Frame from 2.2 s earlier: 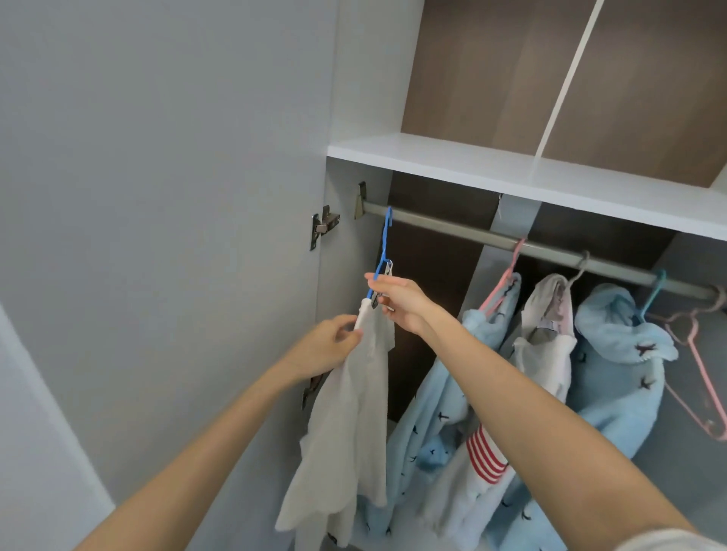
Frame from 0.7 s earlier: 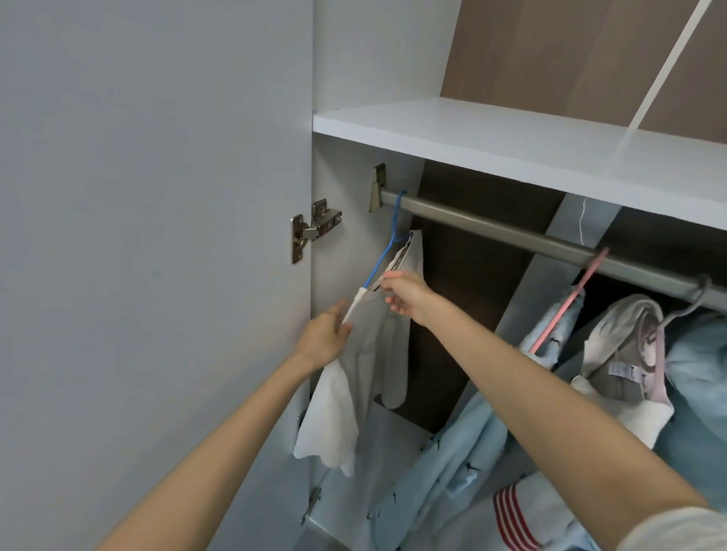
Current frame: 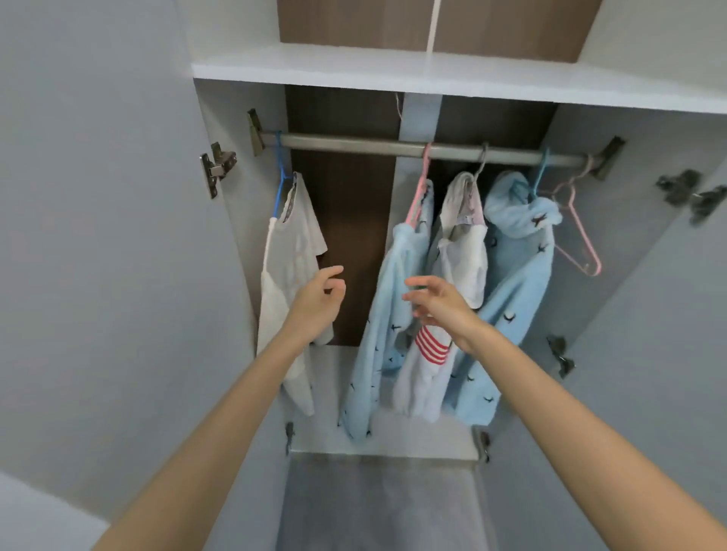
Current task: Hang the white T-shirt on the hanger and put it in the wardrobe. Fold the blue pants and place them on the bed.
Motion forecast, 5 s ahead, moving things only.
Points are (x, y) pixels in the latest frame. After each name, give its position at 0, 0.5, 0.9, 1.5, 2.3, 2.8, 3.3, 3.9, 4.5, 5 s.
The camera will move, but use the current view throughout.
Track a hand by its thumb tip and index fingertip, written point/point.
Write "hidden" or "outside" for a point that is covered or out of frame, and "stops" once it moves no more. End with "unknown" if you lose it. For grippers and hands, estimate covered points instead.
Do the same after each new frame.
left hand: (340, 279)/(342, 263) (510, 479)/(510, 448) outside outside outside outside unknown
right hand: (409, 295)/(405, 284) outside/(604, 540) outside unknown

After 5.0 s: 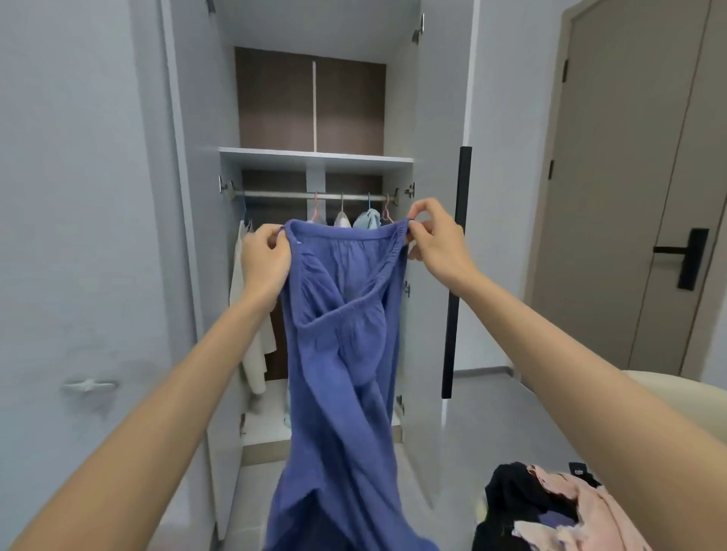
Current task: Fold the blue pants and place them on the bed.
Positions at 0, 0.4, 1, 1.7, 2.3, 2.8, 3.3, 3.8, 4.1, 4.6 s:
blue pants: (343, 386) (379, 412) (411, 410) (375, 436) (383, 443) (396, 454) (387, 473) (404, 475) (411, 472) (427, 476)
left hand: (280, 232)/(290, 232) (357, 293)/(360, 276) (351, 347)/(353, 352) (296, 322)/(305, 313) (305, 318)/(311, 324) (340, 329)/(343, 331) (388, 340)/(388, 342) (410, 344)/(413, 347) (417, 332)/(429, 339) (426, 340)/(427, 340)
right hand: (415, 222)/(408, 220) (399, 231)/(395, 231) (443, 264)/(441, 260) (445, 328)/(457, 331) (458, 325)/(466, 334) (449, 326)/(447, 328) (414, 340)/(413, 343) (403, 354)/(414, 346) (408, 361)/(427, 339) (434, 351)/(432, 341)

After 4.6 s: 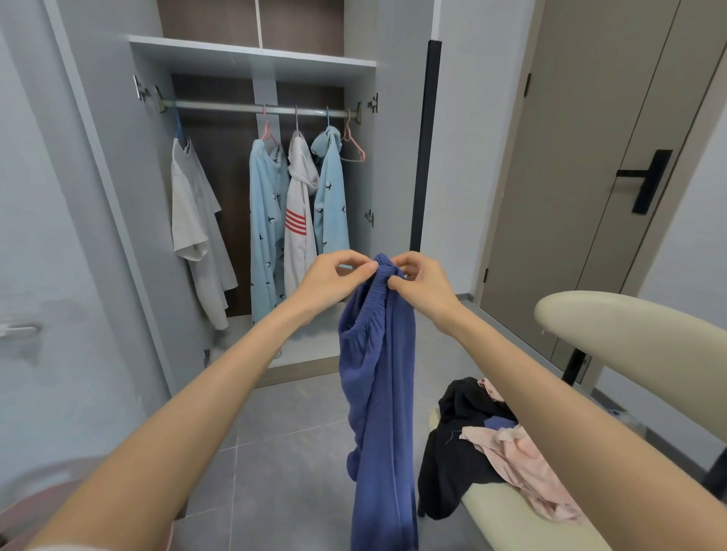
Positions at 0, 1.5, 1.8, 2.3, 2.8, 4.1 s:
blue pants: (381, 398) (400, 393) (403, 393) (399, 400) (404, 377) outside
left hand: (377, 265)/(378, 264) (381, 308)/(373, 301) (395, 317)/(375, 299) (392, 304)/(385, 293) (385, 252)/(376, 257) outside
right hand: (387, 276)/(384, 266) (426, 254)/(419, 253) (423, 251)/(415, 252) (458, 260)/(448, 255) (468, 237)/(456, 235) outside

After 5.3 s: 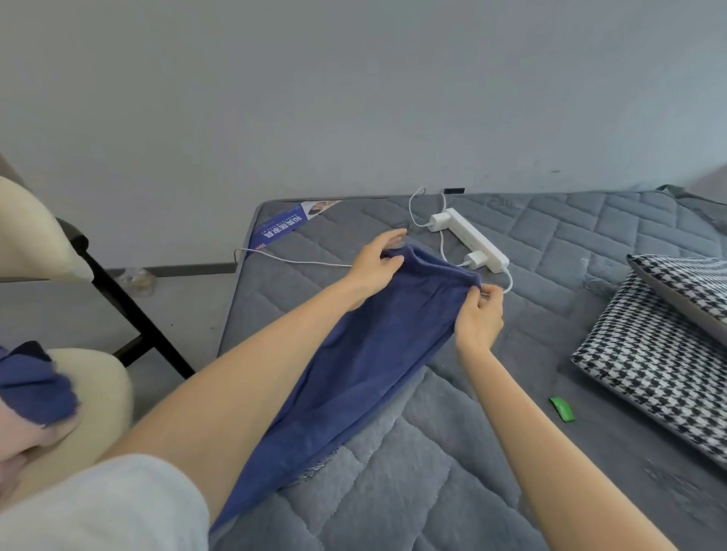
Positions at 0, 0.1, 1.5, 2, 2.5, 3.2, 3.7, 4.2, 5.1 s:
blue pants: (358, 364) (360, 372) (309, 416) (305, 439) (297, 437) (280, 434) (293, 428) (292, 420) (279, 433)
left hand: (395, 259)/(405, 235) (393, 277)/(407, 252) (195, 550)/(214, 517) (183, 506)/(179, 461) (173, 476)/(178, 478) (214, 458)/(222, 444) (266, 542)/(258, 466) (214, 456)/(208, 464) (183, 407)/(182, 417)
right hand: (480, 288)/(474, 289) (479, 306)/(476, 305) (325, 474)/(306, 469) (260, 441)/(236, 421) (252, 395)/(253, 391) (273, 403)/(255, 402) (411, 447)/(411, 438) (336, 469)/(329, 462) (278, 513)/(290, 522)

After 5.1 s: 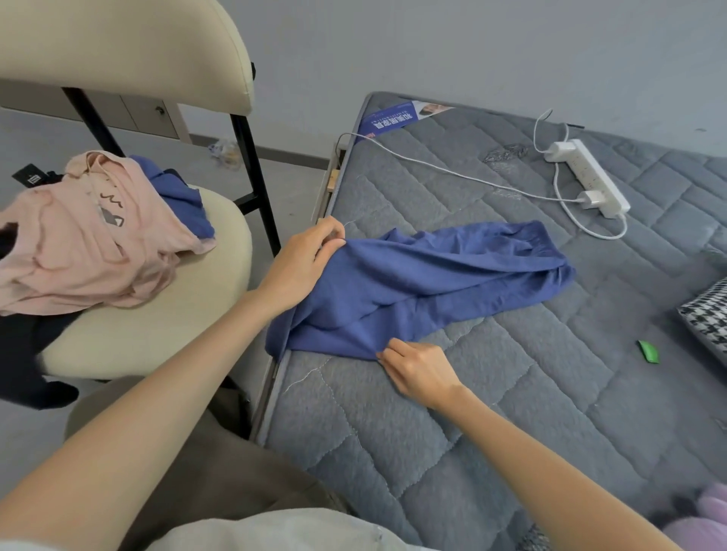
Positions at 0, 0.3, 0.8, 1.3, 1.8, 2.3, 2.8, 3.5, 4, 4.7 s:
blue pants: (409, 286) (414, 285) (400, 287) (409, 292) (418, 301) (411, 295) (405, 295) (412, 292) (408, 302) (419, 297)
left hand: (342, 238)/(340, 246) (333, 300)/(347, 273) (319, 260)/(337, 250) (360, 340)/(332, 354) (333, 286)/(335, 276) (330, 283)/(331, 287) (303, 252)/(305, 258) (366, 351)/(347, 325) (330, 368)/(330, 367) (400, 321)/(409, 290)
right hand: (385, 352)/(395, 361) (343, 353)/(333, 338) (319, 360)/(323, 359) (446, 325)/(435, 340) (456, 339)/(452, 340) (429, 299)/(428, 313) (423, 315)/(422, 328) (382, 327)/(393, 340) (391, 343)/(405, 362) (494, 299)/(495, 303)

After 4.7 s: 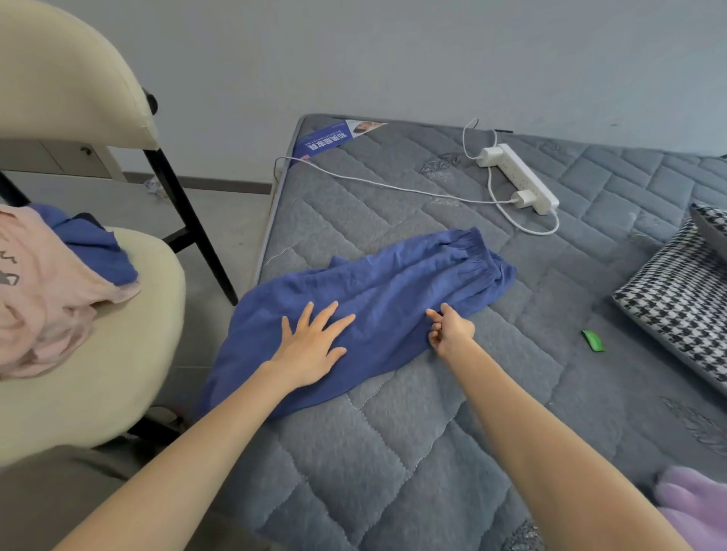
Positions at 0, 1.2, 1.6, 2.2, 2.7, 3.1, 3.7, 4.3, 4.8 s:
blue pants: (363, 318) (368, 320) (357, 315) (353, 301) (351, 299) (351, 301) (326, 324) stops
left hand: (345, 346)/(351, 312) (340, 260)/(337, 265) (317, 235)/(314, 237) (420, 325)/(417, 284) (404, 329)/(414, 301) (399, 322)/(407, 297) (285, 262)/(306, 270) (291, 303)/(279, 283) (332, 334)/(318, 292)
right hand: (439, 309)/(440, 313) (463, 287)/(465, 298) (464, 293)/(465, 300) (487, 268)/(489, 280) (513, 273)/(511, 280) (482, 256)/(489, 267) (340, 301)/(326, 299) (385, 280)/(399, 272) (382, 269)/(396, 287)

